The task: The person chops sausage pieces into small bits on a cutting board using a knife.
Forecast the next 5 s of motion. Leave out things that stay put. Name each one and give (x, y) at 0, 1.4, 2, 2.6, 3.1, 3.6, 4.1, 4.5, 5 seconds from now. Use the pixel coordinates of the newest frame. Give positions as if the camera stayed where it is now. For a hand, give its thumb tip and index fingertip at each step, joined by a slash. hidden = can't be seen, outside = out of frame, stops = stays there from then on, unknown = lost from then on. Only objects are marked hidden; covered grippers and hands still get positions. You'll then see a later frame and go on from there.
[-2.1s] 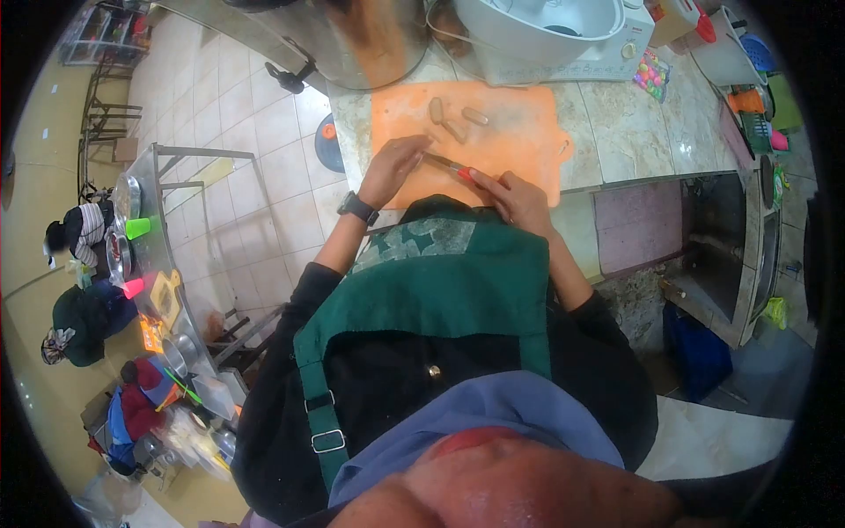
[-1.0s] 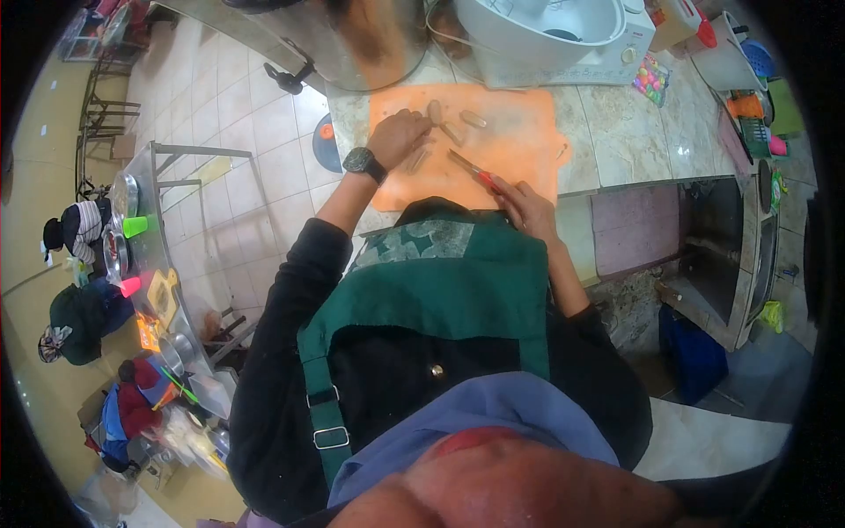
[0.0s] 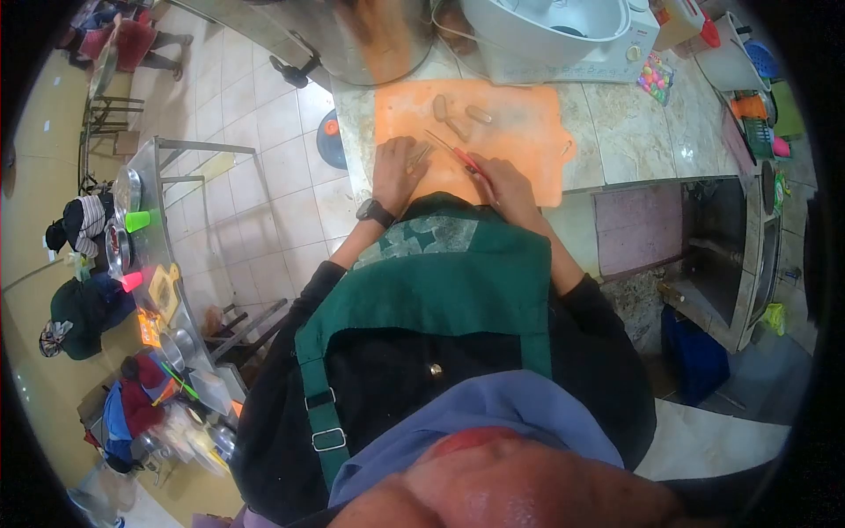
red-handled utility knife: (463, 158) (453, 158) (447, 161) stops
right hand: (476, 178)/(473, 158) (470, 179)/(464, 160) (460, 180)/(459, 161) (460, 182)/(455, 161) (465, 184)/(454, 158) (467, 185)/(450, 156) stops

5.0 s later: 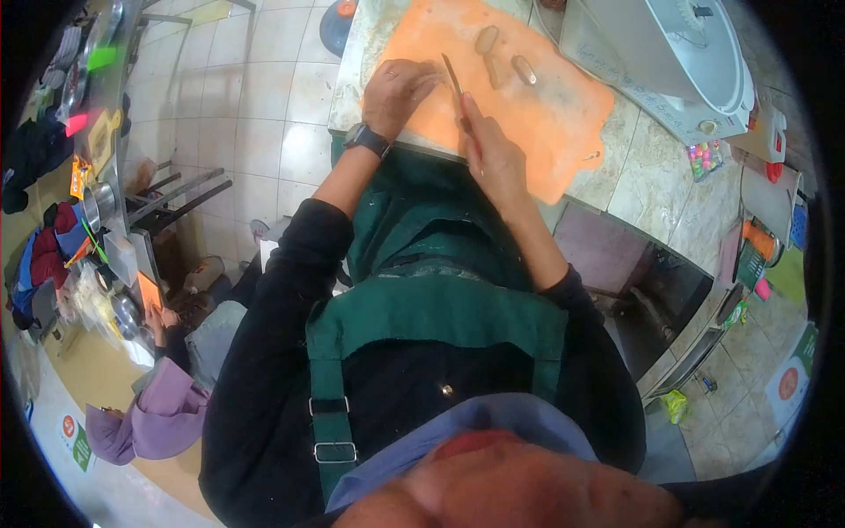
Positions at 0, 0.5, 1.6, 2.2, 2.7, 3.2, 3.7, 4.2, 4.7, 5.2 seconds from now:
red-handled utility knife: (463, 106) (456, 112) (458, 113) (452, 108) (458, 119) (450, 110) (455, 128) (451, 118) (443, 107) (455, 124)
right hand: (470, 136)/(468, 95) (468, 143)/(460, 101) (468, 145)/(462, 105) (464, 140)/(457, 100) (468, 151)/(463, 111) (460, 142)/(453, 102) (467, 161)/(459, 120) (458, 146)/(455, 107) (454, 139)/(449, 98) (466, 155)/(460, 114)

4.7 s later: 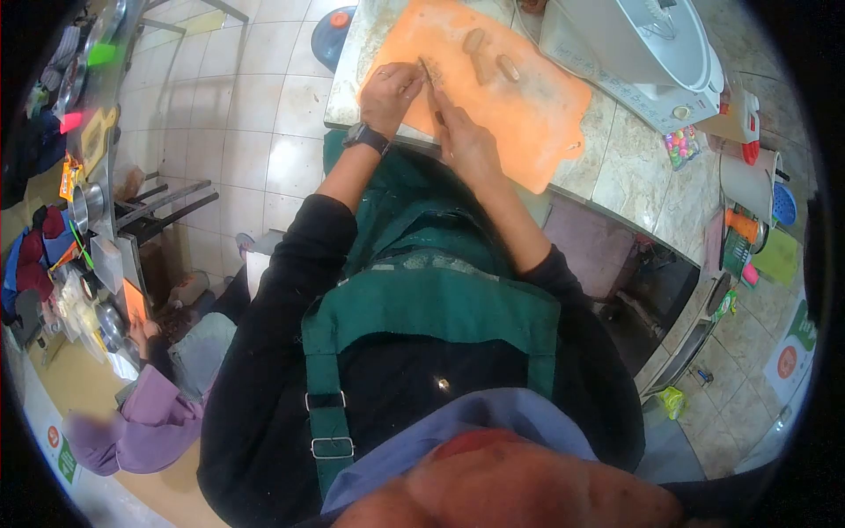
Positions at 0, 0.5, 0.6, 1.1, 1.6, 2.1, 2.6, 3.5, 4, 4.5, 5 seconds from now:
red-handled utility knife: (434, 100) (446, 115) (442, 111) (432, 101) (447, 122) (433, 109) (442, 129) (432, 111) (437, 117) (426, 103) (442, 130)
right hand: (445, 131)/(439, 92) (456, 146)/(450, 106) (453, 141)/(446, 102) (442, 128)/(436, 90) (457, 152)/(451, 112) (442, 138)/(438, 98) (450, 156)/(446, 117) (442, 139)/(436, 98) (447, 146)/(441, 106) (436, 132)/(431, 93) (451, 158)/(445, 118)

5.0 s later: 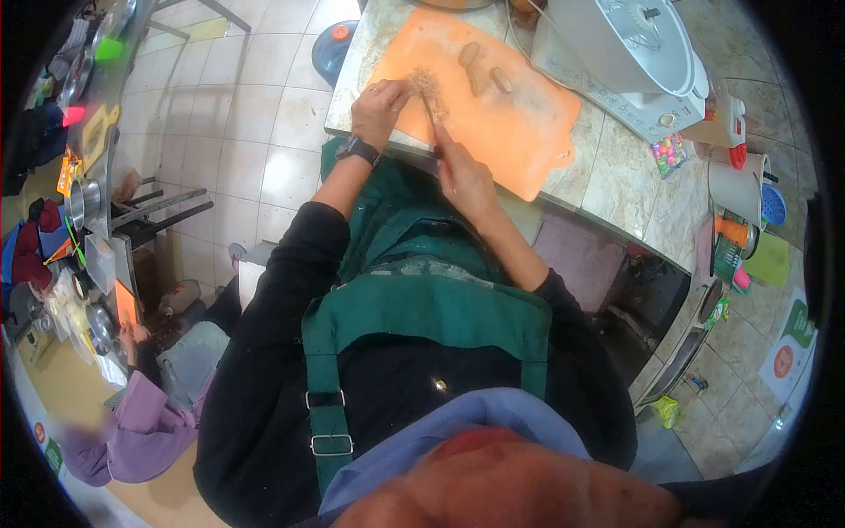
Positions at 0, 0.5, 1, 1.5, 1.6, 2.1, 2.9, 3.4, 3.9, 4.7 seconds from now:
red-handled utility knife: (437, 137) (424, 121) (431, 138) (425, 125) (424, 124) (429, 137) (416, 114) (431, 135) (423, 126) (431, 135)
right hand: (445, 165)/(441, 126) (435, 149)/(427, 110) (439, 165)/(434, 125) (435, 153)/(430, 112) (434, 151)/(428, 111) (438, 162)/(432, 124) (424, 141)/(421, 101) (440, 162)/(434, 123) (434, 153)/(428, 114) (440, 161)/(434, 123)

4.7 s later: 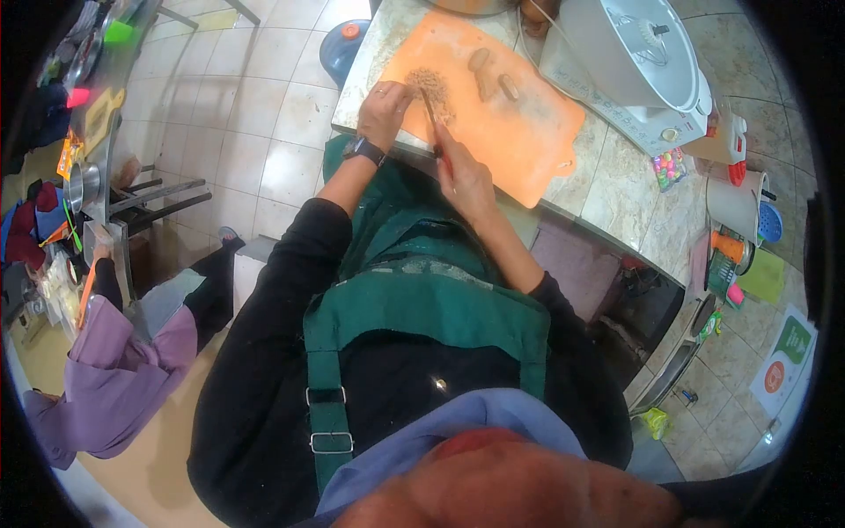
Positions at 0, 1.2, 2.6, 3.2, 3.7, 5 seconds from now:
red-handled utility knife: (437, 137) (435, 135) (433, 130) (432, 130) (436, 132) (464, 127)
bunch of sausage strips: (429, 90) (426, 89) (431, 91) (431, 91) (431, 91) (446, 93)
right hand: (445, 164)/(441, 126) (444, 162)/(440, 124) (441, 157)/(438, 120) (441, 154)/(436, 119) (446, 155)/(440, 120) (465, 150)/(473, 123)

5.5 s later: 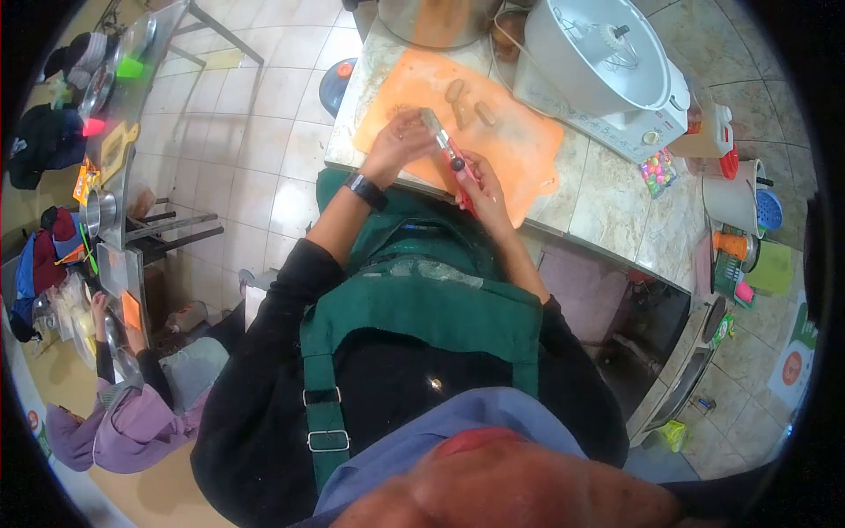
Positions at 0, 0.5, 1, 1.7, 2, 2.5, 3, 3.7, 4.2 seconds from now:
red-handled utility knife: (452, 154) (453, 165) (491, 169) (524, 177) (454, 167) (424, 143) (440, 160) (442, 159) (431, 162)
long sausage piece: (462, 115) (462, 115) (462, 115) (467, 123) hidden hidden hidden (401, 116) (385, 122)
left hand: (427, 128)/(421, 115) (419, 121)/(423, 114) (420, 122)/(423, 113) (467, 127)/(467, 114) (390, 133)/(384, 123) (381, 148)/(371, 133) (384, 146)/(376, 127) (395, 135)/(402, 108) (395, 126)/(385, 114)
right hand: (459, 170)/(458, 154) (463, 184)/(461, 167) (493, 189)/(498, 171) (524, 191)/(527, 172) (460, 190)/(465, 159) (434, 172)/(426, 138) (452, 187)/(442, 156) (454, 186)/(445, 155) (442, 186)/(435, 154)

